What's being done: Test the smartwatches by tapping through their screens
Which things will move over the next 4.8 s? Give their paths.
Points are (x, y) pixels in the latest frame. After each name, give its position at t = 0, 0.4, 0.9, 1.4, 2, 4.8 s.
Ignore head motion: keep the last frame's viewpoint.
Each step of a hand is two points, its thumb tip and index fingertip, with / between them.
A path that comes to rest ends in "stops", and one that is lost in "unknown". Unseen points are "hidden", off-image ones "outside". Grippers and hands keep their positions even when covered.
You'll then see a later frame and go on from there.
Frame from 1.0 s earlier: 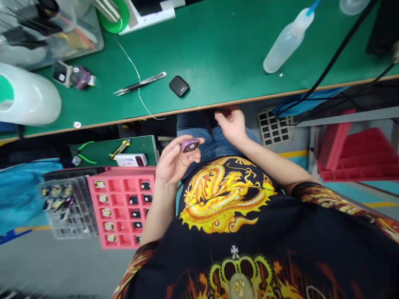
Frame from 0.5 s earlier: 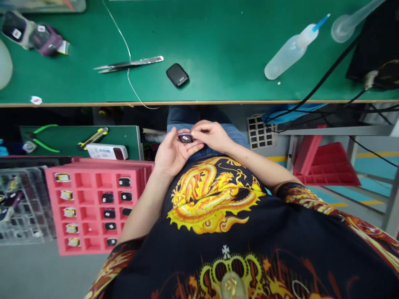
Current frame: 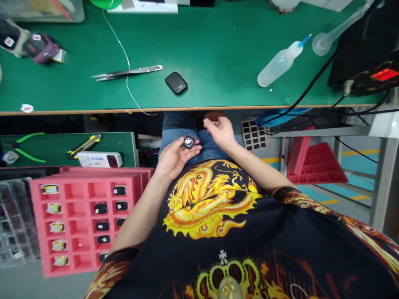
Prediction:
purple smartwatch: (189, 142) (188, 139) (186, 134) (189, 132) (188, 132) (179, 124)
thin charging cable: hidden hidden (194, 119) (196, 118) (194, 117) (186, 112)
left hand: (185, 136)/(192, 139) (184, 134)/(188, 136) (184, 129)/(185, 130) (185, 128)/(190, 130) (186, 127)/(189, 130) (173, 122)/(183, 122)
right hand: (201, 119)/(203, 121) (203, 111)/(201, 117) (194, 131)/(190, 133) (196, 128)/(191, 130) (195, 128)/(192, 132) unknown

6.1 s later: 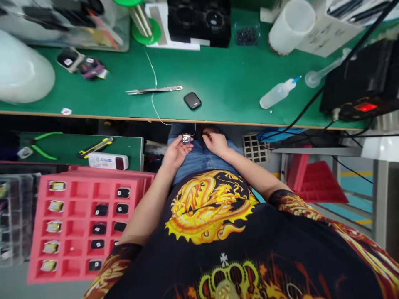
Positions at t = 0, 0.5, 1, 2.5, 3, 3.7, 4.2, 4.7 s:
purple smartwatch: (186, 139) (192, 142) (191, 143) (187, 154) (174, 153) (178, 159) (180, 156) (180, 156)
left hand: (182, 135)/(188, 137) (190, 138)/(193, 141) (189, 139)/(191, 142) (184, 162)/(187, 144) (166, 150)/(184, 147) (169, 155)/(187, 153) (172, 155)/(188, 146) (172, 155)/(188, 147)
right hand: (203, 136)/(200, 133) (198, 140)/(198, 142) unknown

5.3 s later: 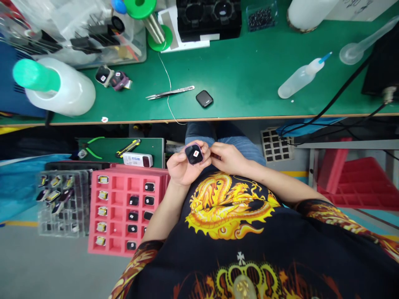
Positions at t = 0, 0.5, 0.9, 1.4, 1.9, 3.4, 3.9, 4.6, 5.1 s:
left hand: (185, 154)/(199, 145) (186, 153)/(203, 140) (185, 151)/(201, 137) (184, 152)/(201, 138) (184, 151)/(202, 138) (188, 139)/(207, 146) (190, 132)/(204, 146) (189, 130)/(204, 149) (192, 131)/(204, 149)
right hand: (209, 157)/(210, 159) (210, 156)/(211, 157) (208, 157)/(210, 158) (208, 158)/(208, 158) (208, 158)/(208, 158) (203, 158)/(201, 147) (201, 160)/(196, 151) (200, 162)/(195, 151) (202, 163)/(196, 152)

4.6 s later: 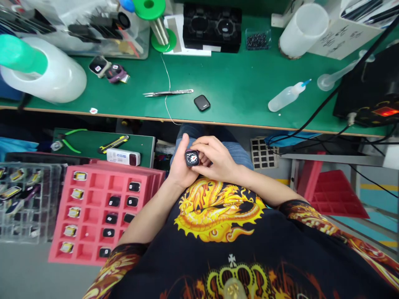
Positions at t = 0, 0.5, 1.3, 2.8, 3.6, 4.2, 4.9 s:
right hand: (194, 162)/(190, 151) (195, 164)/(191, 152) (196, 164)/(191, 151) (196, 162)/(192, 149) (191, 176)/(189, 160) (195, 166)/(196, 156) (194, 169)/(193, 149)

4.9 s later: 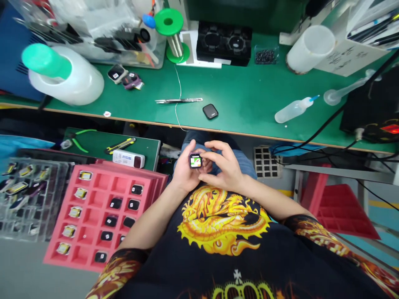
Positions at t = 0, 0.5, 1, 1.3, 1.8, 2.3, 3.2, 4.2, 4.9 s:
right hand: (199, 176)/(199, 156) (210, 161)/(206, 162) (210, 161)/(205, 162) (209, 160)/(205, 162) (210, 160)/(205, 162) (210, 160)/(206, 162) (210, 159)/(205, 162) (198, 178)/(195, 164) (202, 174)/(197, 157)

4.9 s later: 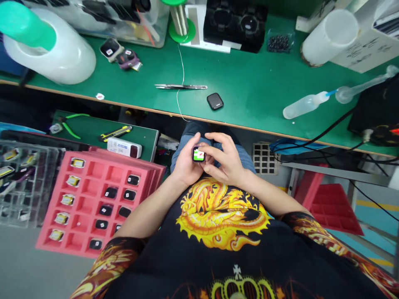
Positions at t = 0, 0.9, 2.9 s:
purple smartwatch: (199, 154) (165, 145) hidden
left hand: (199, 132)/(203, 149) (157, 132)/(167, 139) (21, 119)/(30, 115)
right hand: (204, 168)/(199, 150) (161, 154)/(160, 138) (108, 104)/(119, 104)

